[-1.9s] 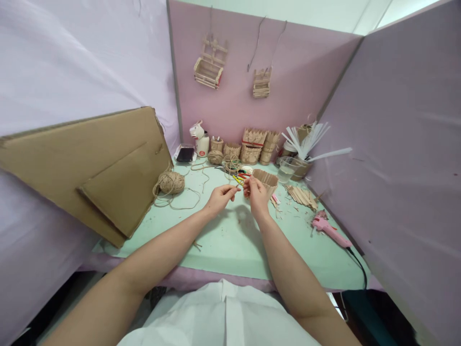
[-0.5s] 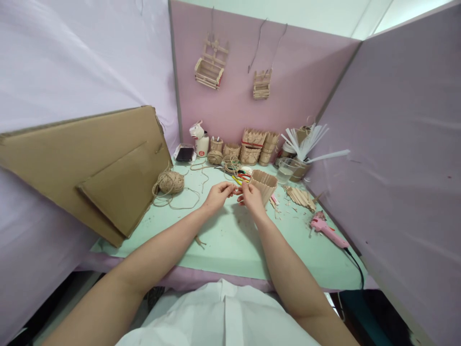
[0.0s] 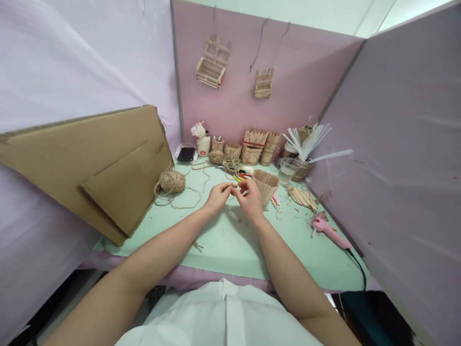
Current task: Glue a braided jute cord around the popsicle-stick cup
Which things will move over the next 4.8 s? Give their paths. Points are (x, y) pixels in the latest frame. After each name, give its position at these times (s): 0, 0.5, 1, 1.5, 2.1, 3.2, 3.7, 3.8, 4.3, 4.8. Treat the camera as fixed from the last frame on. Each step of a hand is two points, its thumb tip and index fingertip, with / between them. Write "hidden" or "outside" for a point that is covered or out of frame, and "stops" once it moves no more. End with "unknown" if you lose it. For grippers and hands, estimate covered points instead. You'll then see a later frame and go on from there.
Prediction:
left hand: (234, 187)/(237, 188) (238, 188)/(237, 195) (238, 190)/(236, 198) (238, 189)/(239, 196) (236, 187)/(237, 193) stops

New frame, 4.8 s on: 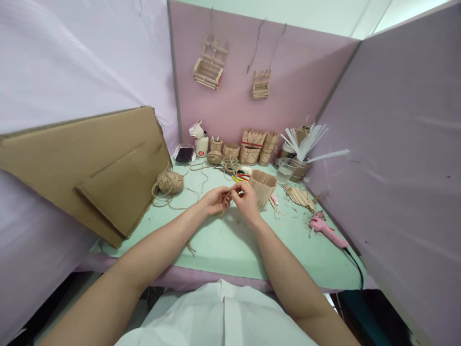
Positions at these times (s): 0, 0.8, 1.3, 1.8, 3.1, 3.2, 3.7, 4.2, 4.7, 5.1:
braided jute cord: (230, 193) (238, 190) (244, 196) (238, 190) (241, 194) (241, 194) (232, 188) (235, 189) (235, 190) (235, 194)
left hand: (232, 190)/(232, 193) (236, 192)/(237, 199) (242, 197)/(241, 205) (237, 191)/(240, 193) (241, 197)/(242, 201) (241, 197)/(242, 200) (231, 189)/(235, 191) (233, 192)/(236, 195) (233, 192)/(237, 195) (232, 196)/(235, 200)
right hand: (234, 191)/(233, 191) (239, 184)/(240, 188) (251, 180)/(252, 186) (246, 179)/(247, 184) (242, 181)/(244, 188) (243, 180)/(243, 188) (233, 189)/(233, 188) unknown

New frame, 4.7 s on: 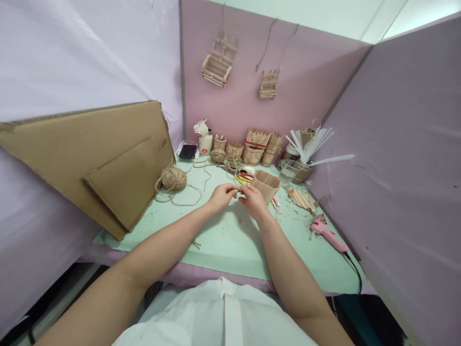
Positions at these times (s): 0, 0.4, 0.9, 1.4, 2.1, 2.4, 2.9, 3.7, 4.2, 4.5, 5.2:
left hand: (237, 191)/(241, 194) (235, 194)/(238, 199) (239, 191)/(238, 198) (237, 188)/(237, 194) (235, 189)/(235, 190) (239, 188)/(238, 190) (239, 187)/(237, 189) (238, 185)/(236, 188) (235, 188)/(233, 191) (238, 185)/(235, 187) (238, 192)/(238, 198)

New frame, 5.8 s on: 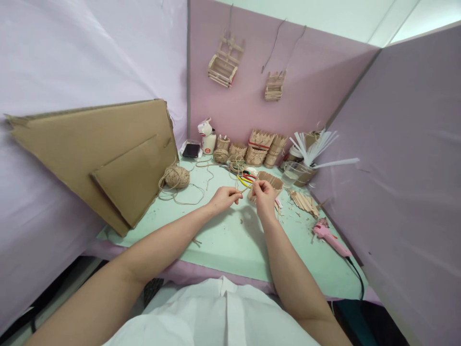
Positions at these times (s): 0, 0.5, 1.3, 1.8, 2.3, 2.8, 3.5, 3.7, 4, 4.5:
left hand: (242, 195)/(241, 202) (242, 189)/(245, 190) (248, 200)/(250, 204) (247, 193)/(249, 197) (237, 187)/(240, 191) (237, 189)/(238, 195) (241, 191)/(240, 199) (241, 190)/(241, 195) (240, 189)/(240, 192) (237, 187)/(238, 189)
right hand: (255, 181)/(255, 187) (257, 177)/(249, 184) (252, 180)/(252, 186) (248, 180)/(246, 188) (243, 187)/(239, 184) (241, 187)/(241, 189) (244, 185)/(245, 187) stops

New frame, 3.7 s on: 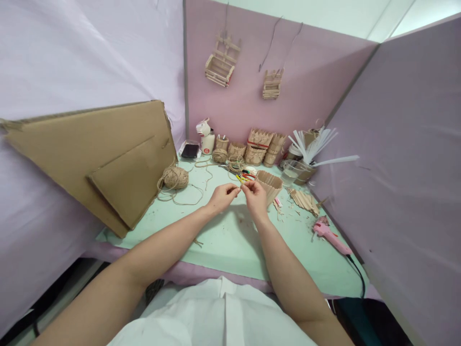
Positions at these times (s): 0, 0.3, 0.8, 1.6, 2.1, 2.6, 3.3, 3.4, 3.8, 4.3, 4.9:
right hand: (242, 185)/(244, 185) (241, 186)/(242, 184) (240, 186)/(242, 184) (241, 186)/(240, 186) (239, 187)/(237, 188) (239, 186)/(239, 187) (254, 182)/(252, 187) (254, 181)/(252, 186) (251, 180)/(251, 184) (248, 179)/(243, 185) (241, 184)/(242, 186)

